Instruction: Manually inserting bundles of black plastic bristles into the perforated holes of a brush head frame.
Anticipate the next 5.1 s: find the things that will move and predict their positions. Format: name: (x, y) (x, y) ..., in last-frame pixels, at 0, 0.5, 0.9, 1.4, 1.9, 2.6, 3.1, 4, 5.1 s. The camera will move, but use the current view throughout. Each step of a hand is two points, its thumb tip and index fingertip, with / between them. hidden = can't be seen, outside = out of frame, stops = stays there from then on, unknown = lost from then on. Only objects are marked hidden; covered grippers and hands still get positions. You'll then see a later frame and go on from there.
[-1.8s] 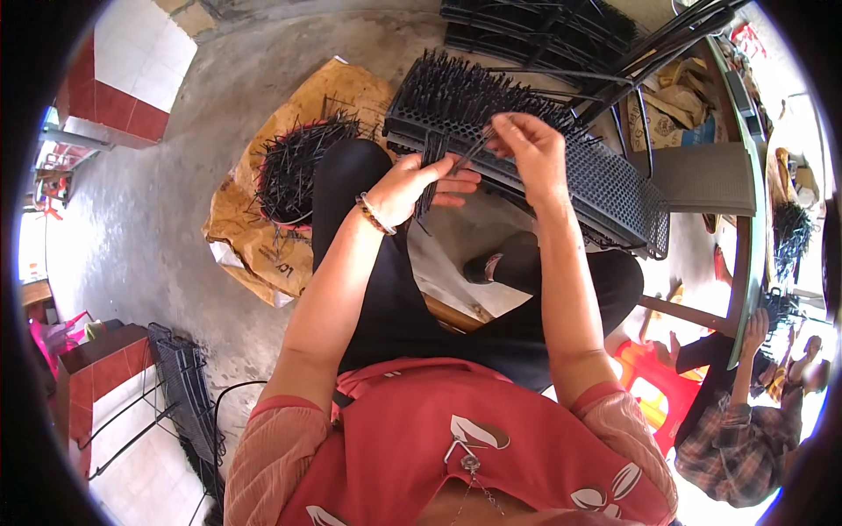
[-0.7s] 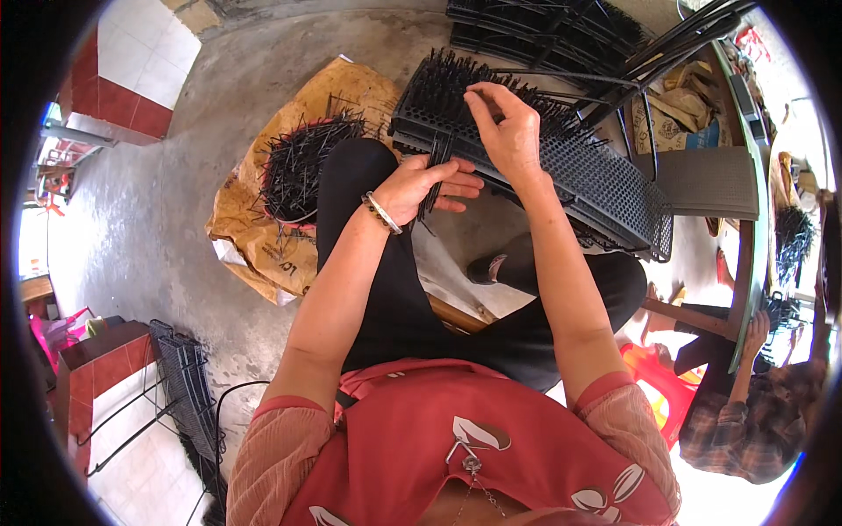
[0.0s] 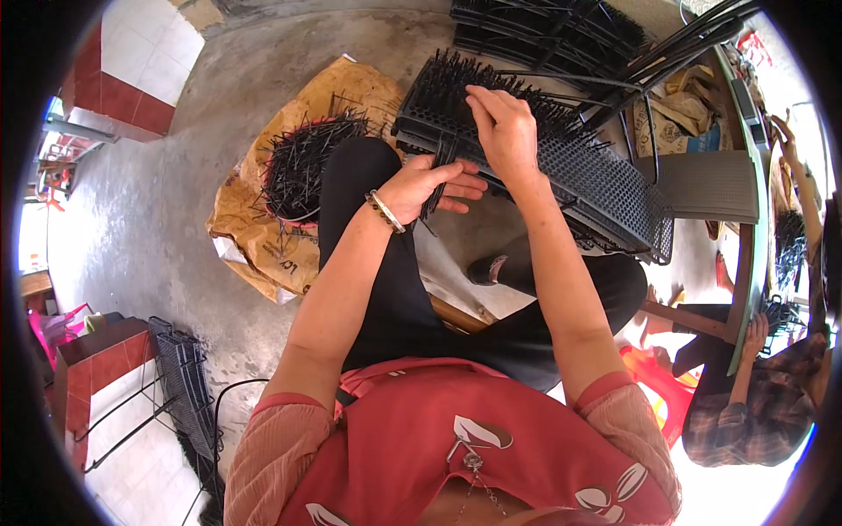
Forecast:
single black bristle: hidden hidden hidden hidden (465, 184) (494, 129) hidden hidden hidden
left hand: (462, 162)/(477, 171) (461, 164)/(478, 174) (462, 179)/(476, 180) (467, 188)/(477, 192) (466, 178)/(485, 179) (464, 178)/(476, 178) (464, 181)/(476, 180) (468, 172)/(483, 173) (459, 184)/(476, 189)
right hand: (474, 103)/(472, 91) (471, 106)/(469, 92) (478, 104)/(476, 94) (475, 108)/(482, 99) (484, 153)/(480, 159) (522, 94)/(530, 80) (493, 102)/(500, 87) (512, 119)/(511, 109) (501, 113)/(501, 102)

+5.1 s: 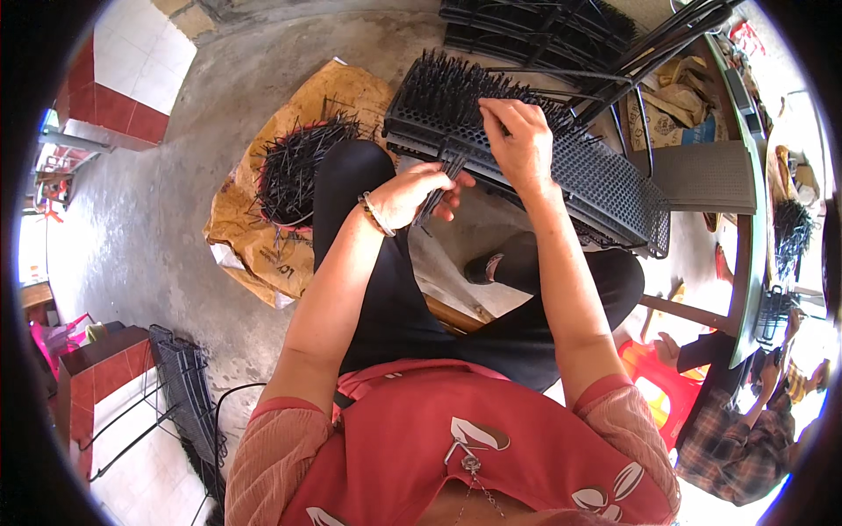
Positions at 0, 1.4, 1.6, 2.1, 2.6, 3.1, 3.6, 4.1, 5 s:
single black bristle: hidden (460, 180) (491, 155) (519, 113) hidden hidden hidden hidden hidden
single black bristle: hidden hidden hidden hidden hidden hidden (453, 175) (496, 144) (517, 106)
left hand: (450, 183)/(467, 188) (458, 171)/(471, 168) (454, 167)/(468, 167) (456, 179)/(474, 174) (456, 180)/(475, 175) (458, 180)/(476, 177) (455, 177)/(475, 176) (457, 168)/(477, 171) (461, 170)/(480, 176)
right hand: (490, 110)/(489, 99) (481, 153)/(475, 160) (522, 133)/(512, 136) (526, 104)/(525, 103) (506, 109)/(512, 100) (505, 120)/(505, 110) (471, 154)/(469, 152) (528, 117)/(524, 111) (524, 95)/(525, 89)

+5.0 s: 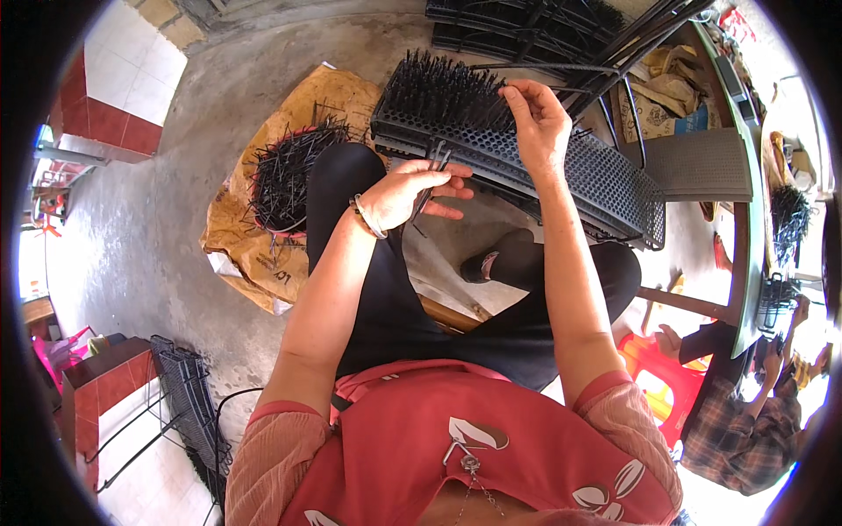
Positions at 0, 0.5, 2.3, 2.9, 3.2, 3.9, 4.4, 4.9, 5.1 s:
right hand: (509, 91)/(509, 85) (497, 98)/(497, 90) (494, 94)/(490, 88) (484, 92)/(479, 83) (488, 97)/(486, 88) (463, 107)/(466, 87) (458, 113)/(458, 100) (459, 109)/(459, 98) (463, 108)/(465, 96)

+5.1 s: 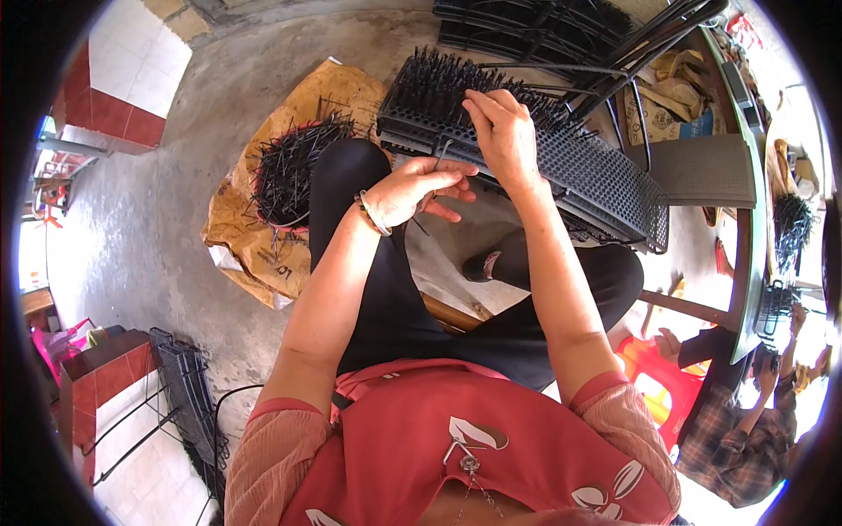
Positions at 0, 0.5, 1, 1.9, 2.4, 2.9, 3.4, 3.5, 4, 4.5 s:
left hand: (458, 173)/(475, 175) (455, 174)/(472, 173) (459, 185)/(479, 186) (455, 178)/(467, 173) (448, 178)/(459, 173) (430, 184)/(438, 177) (424, 209)/(422, 212) (426, 215)/(423, 216) (420, 233)/(420, 235) (417, 243)/(416, 241)
right hand: (471, 106)/(472, 94) (475, 111)/(477, 100) (461, 152)/(456, 147) (501, 102)/(501, 93) (493, 102)/(493, 91) (491, 101)/(492, 90) (479, 110)/(479, 101) (484, 110)/(484, 101) (478, 109)/(475, 99) (487, 112)/(478, 104)

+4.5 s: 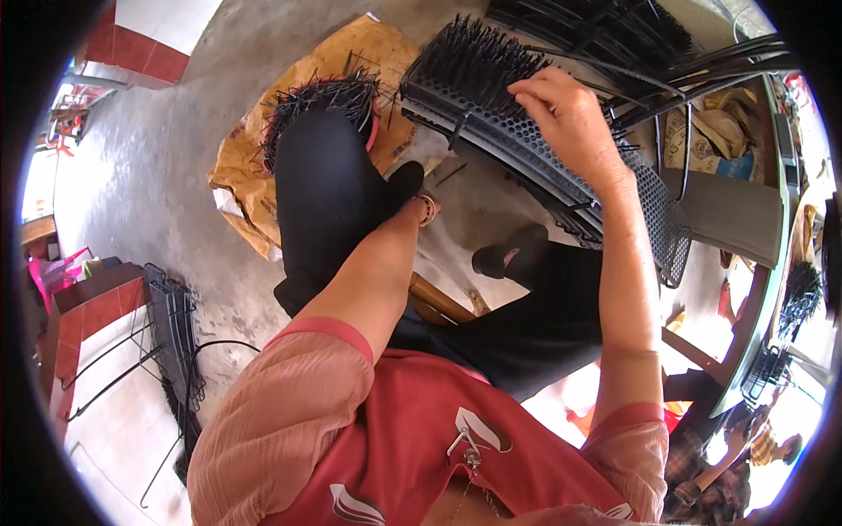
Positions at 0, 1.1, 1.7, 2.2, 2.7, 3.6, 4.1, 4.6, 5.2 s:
left hand: (431, 215)/(431, 213) (446, 182)/(442, 185) (501, 145)/(502, 123) (458, 187)/(455, 173) (466, 212)/(460, 204) (526, 182)/(532, 173) (309, 66)/(311, 59) (314, 148)/(311, 147) (350, 93)/(345, 73)
right hand: (538, 101)/(530, 90) (536, 113)/(530, 96) (526, 121)/(528, 100) (536, 120)/(535, 100) (580, 106)/(579, 91) (618, 121)/(613, 112) (592, 106)/(596, 94) (593, 98)/(595, 88) (579, 92)/(582, 82)

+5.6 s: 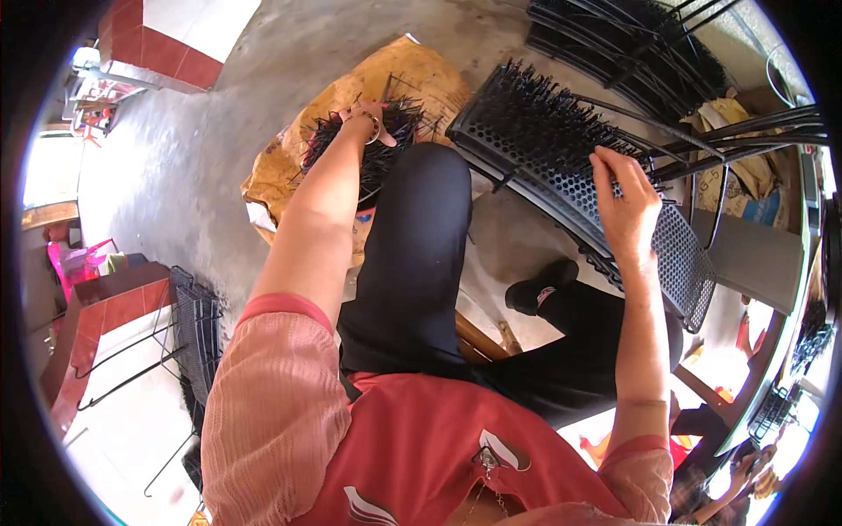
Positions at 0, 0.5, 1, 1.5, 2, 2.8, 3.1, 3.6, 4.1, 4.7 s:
large bundle of black bristles: hidden hidden (357, 128) (303, 113) (289, 119) (293, 103) (303, 47) (396, 70) (375, 77) (351, 79)
single black bristle: hidden hidden hidden hidden hidden hidden hidden (452, 59) (411, 44) (464, 3)
left hand: (391, 148)/(381, 108) (388, 155)/(382, 113) (371, 148)/(368, 122) (316, 106)/(317, 110) (285, 95)/(295, 100) (279, 81)/(284, 86) (281, 30)/(286, 36) (362, 30)/(379, 37) (345, 53)/(357, 55) (318, 60)/(330, 52)
right hand: (600, 161)/(604, 151) (604, 167)/(609, 156) (611, 166)/(613, 152) (613, 163)/(615, 150) (608, 164)/(608, 153) (612, 157)/(613, 144) (569, 152)/(562, 135) (460, 81)/(444, 59) (420, 34)/(420, 46) outside

